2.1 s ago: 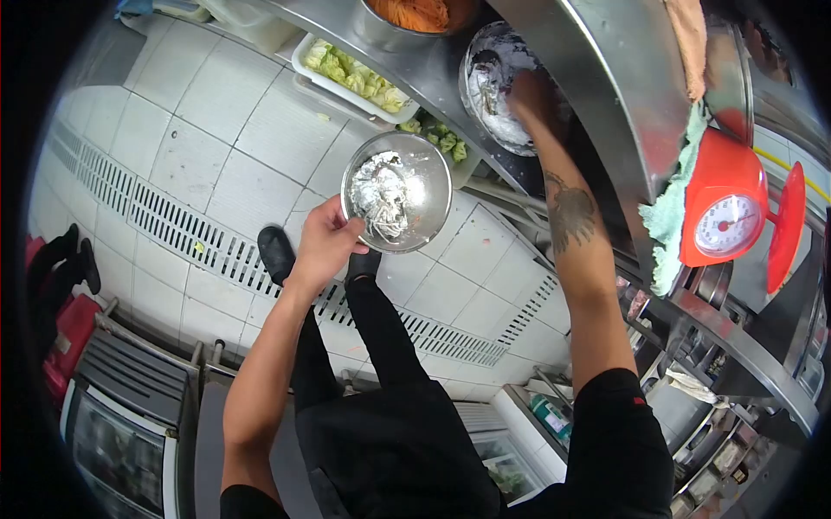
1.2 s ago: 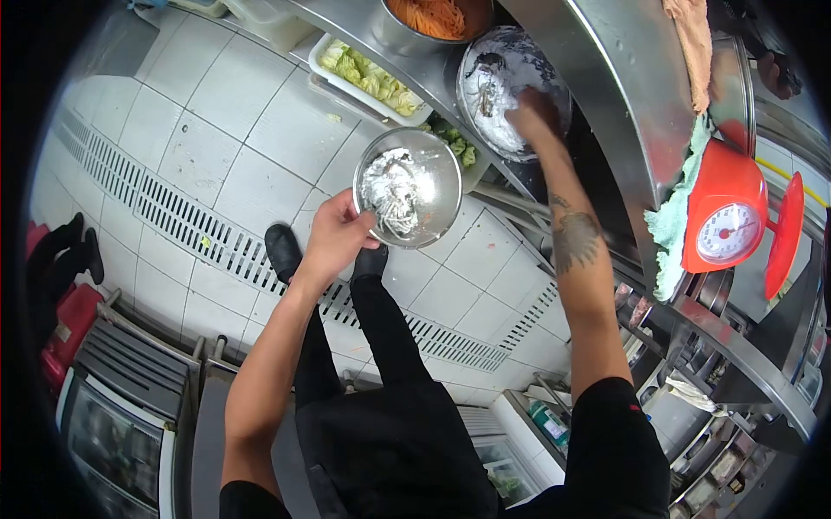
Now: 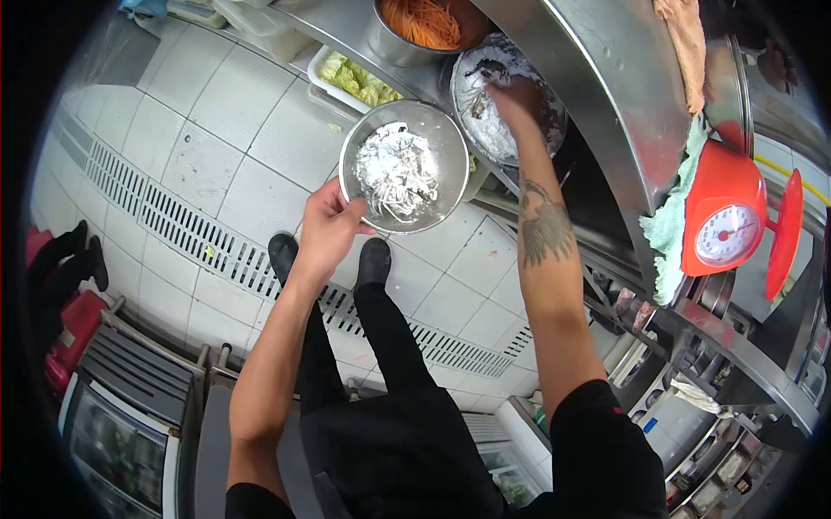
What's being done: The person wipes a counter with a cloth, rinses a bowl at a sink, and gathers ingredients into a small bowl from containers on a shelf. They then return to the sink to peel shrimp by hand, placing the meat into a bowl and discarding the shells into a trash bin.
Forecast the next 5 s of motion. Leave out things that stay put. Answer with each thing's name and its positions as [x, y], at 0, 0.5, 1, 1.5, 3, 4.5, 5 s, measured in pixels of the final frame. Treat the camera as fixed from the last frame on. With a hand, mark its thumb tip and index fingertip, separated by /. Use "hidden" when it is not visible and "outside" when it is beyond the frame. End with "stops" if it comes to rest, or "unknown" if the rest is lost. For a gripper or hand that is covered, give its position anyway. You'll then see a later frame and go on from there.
steel bowl with flour coating: [404, 166] [391, 179] [398, 190] [409, 193] [303, 201] hidden hidden
handful of flour-coated food strips: [486, 88] [494, 110] [493, 105] [493, 110] [297, 176] hidden hidden
left hand: [363, 198]/[373, 183] [357, 208]/[364, 193] [363, 219]/[372, 205] [379, 218]/[385, 207] [268, 244]/[278, 223] unknown
right hand: [491, 82]/[511, 72] [491, 123]/[501, 97] [500, 112]/[500, 91] [481, 102]/[499, 90] [308, 166]/[325, 128] unknown

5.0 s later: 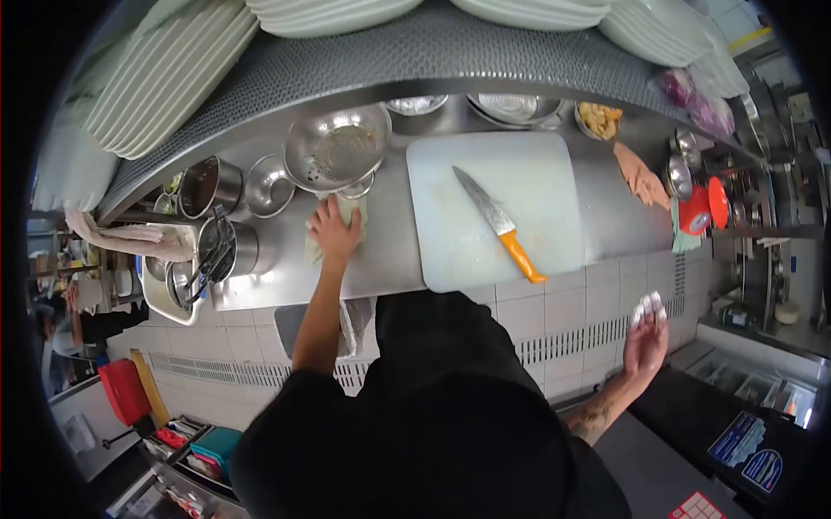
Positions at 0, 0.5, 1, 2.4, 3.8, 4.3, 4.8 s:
pale green cloth: [336, 227] [381, 267] [405, 247] [351, 240] [387, 240] [348, 251] [348, 251]
left hand: [351, 205]/[329, 192] [384, 299]/[384, 276] [413, 253]/[391, 234] [370, 239]/[351, 219] [407, 261]/[401, 235] [499, 251]/[504, 227] [640, 188]/[629, 166]
right hand: [663, 317]/[656, 294] [665, 290]/[654, 271] [703, 335]/[698, 319] [691, 286]/[680, 271] [678, 273]/[670, 265] [666, 364]/[663, 357] [635, 405]/[633, 396]

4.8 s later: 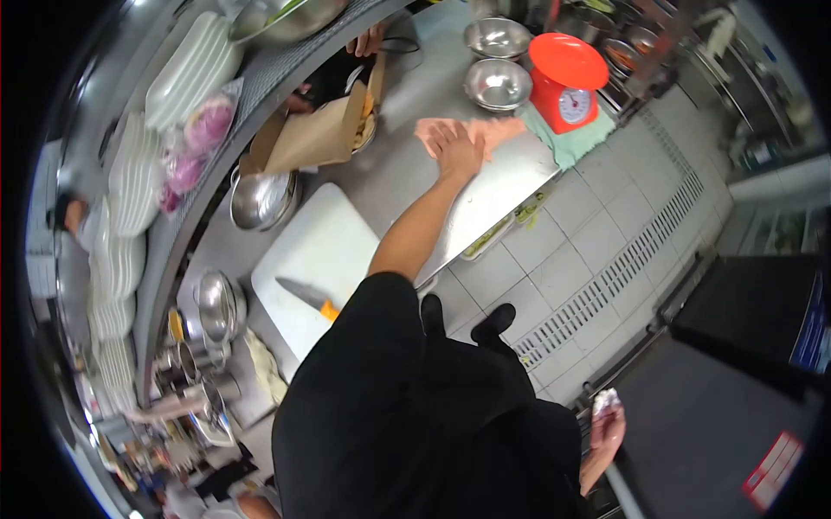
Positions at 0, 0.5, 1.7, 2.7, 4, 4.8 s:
orange cloth: [467, 136] [398, 191] [534, 165] [463, 178] hidden hidden
left hand: [469, 138]/[440, 126] [398, 187]/[362, 195] [532, 164]/[525, 141] [431, 202]/[407, 208] [745, 58]/[747, 57] outside
right hand: [616, 400]/[612, 388] [670, 249]/[660, 244] [682, 114]/[672, 114] [745, 187]/[738, 182] [774, 97]/[771, 95] outside

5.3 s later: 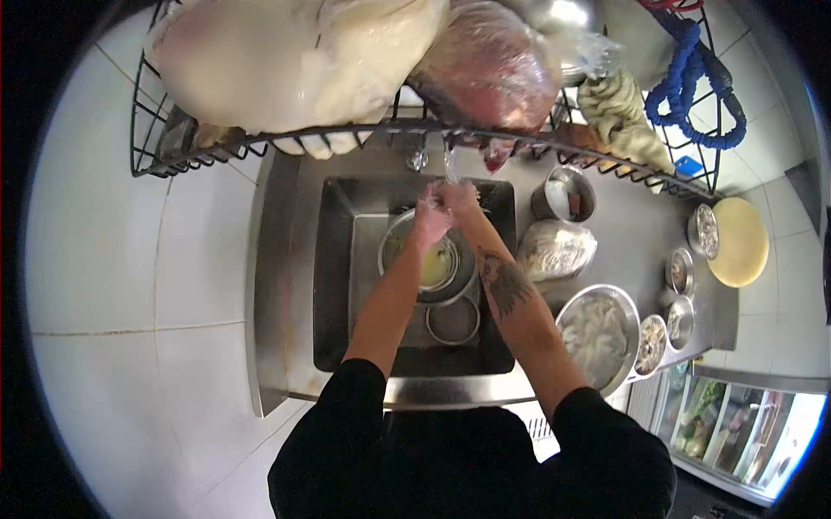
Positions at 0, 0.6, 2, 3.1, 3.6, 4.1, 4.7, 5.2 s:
left hand: [427, 180]/[450, 181] [432, 179]/[450, 179] [693, 378]/[701, 371] outside outside outside outside outside
right hand: [437, 187]/[437, 187] [422, 198]/[433, 188] [635, 507]/[637, 505] outside outside outside outside outside

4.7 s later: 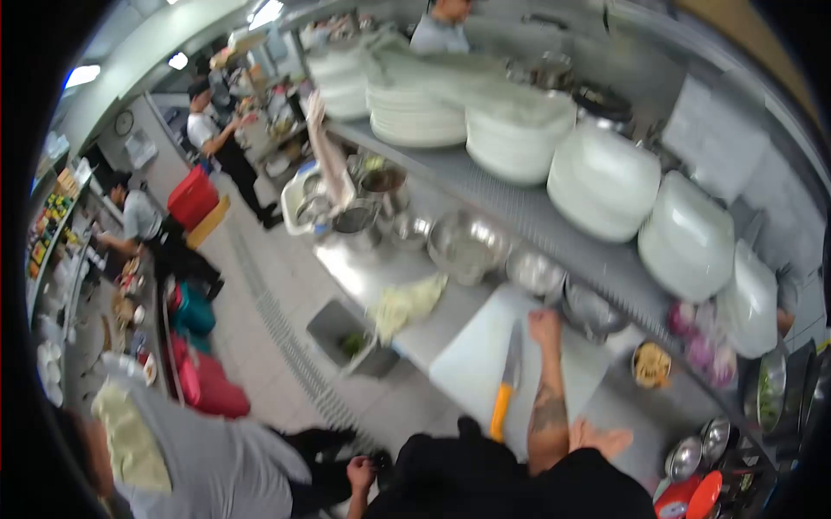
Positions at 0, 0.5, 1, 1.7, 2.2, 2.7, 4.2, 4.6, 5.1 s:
steel bowl with flour coating: [534, 270] [534, 270] [525, 275] [593, 358] outside hidden hidden hidden hidden
small steel bowl: [412, 231] [412, 231] [412, 230] [436, 353] outside hidden hidden hidden hidden
left hand: [368, 457]/[370, 455] [392, 238]/[393, 243] [397, 235]/[394, 235] [410, 354]/[400, 353] outside outside unknown
right hand: [531, 309]/[536, 311] [531, 289]/[527, 293] [536, 272]/[538, 274] [581, 401]/[576, 407] outside unknown

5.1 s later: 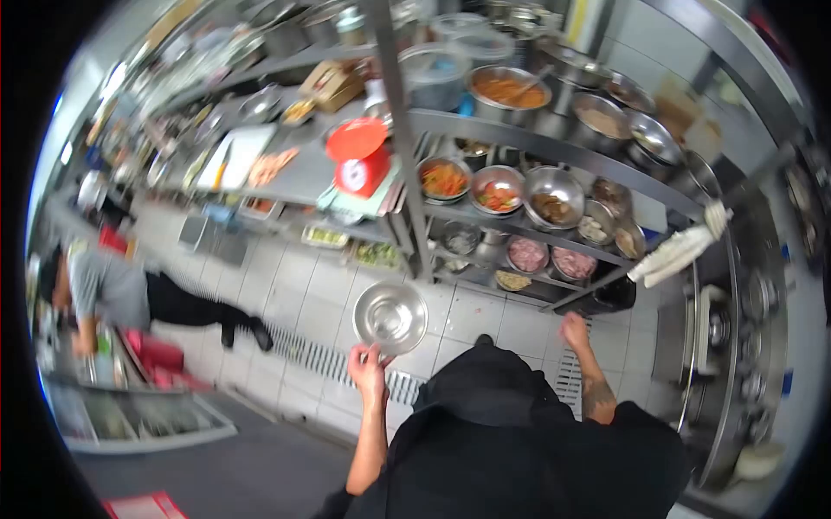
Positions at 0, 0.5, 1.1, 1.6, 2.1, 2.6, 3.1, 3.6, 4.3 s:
small steel bowl: [390, 318] [427, 254] [423, 221] [424, 216] [576, 62] [580, 40] [585, 37] [588, 59] [576, 64]
small steel bowl: [571, 67] [571, 67] [578, 65] [609, 58] [656, 225] [642, 232] [635, 222] [622, 231] [524, 188]
left hand: [378, 341]/[373, 350] [399, 261]/[390, 266] [394, 217]/[387, 217] [392, 214]/[384, 217] [534, 32]/[525, 35] [548, 16]/[544, 19] [557, 16]/[551, 17] [565, 31]/[560, 38] [460, 110]/[495, 118]
right hand: [566, 318]/[563, 322] [513, 226]/[511, 225] [616, 67]/[623, 83] [648, 55]/[654, 57] [683, 224]/[688, 226] [677, 247]/[680, 249] [671, 238]/[674, 241] [660, 245]/[663, 246] [603, 151]/[599, 154]

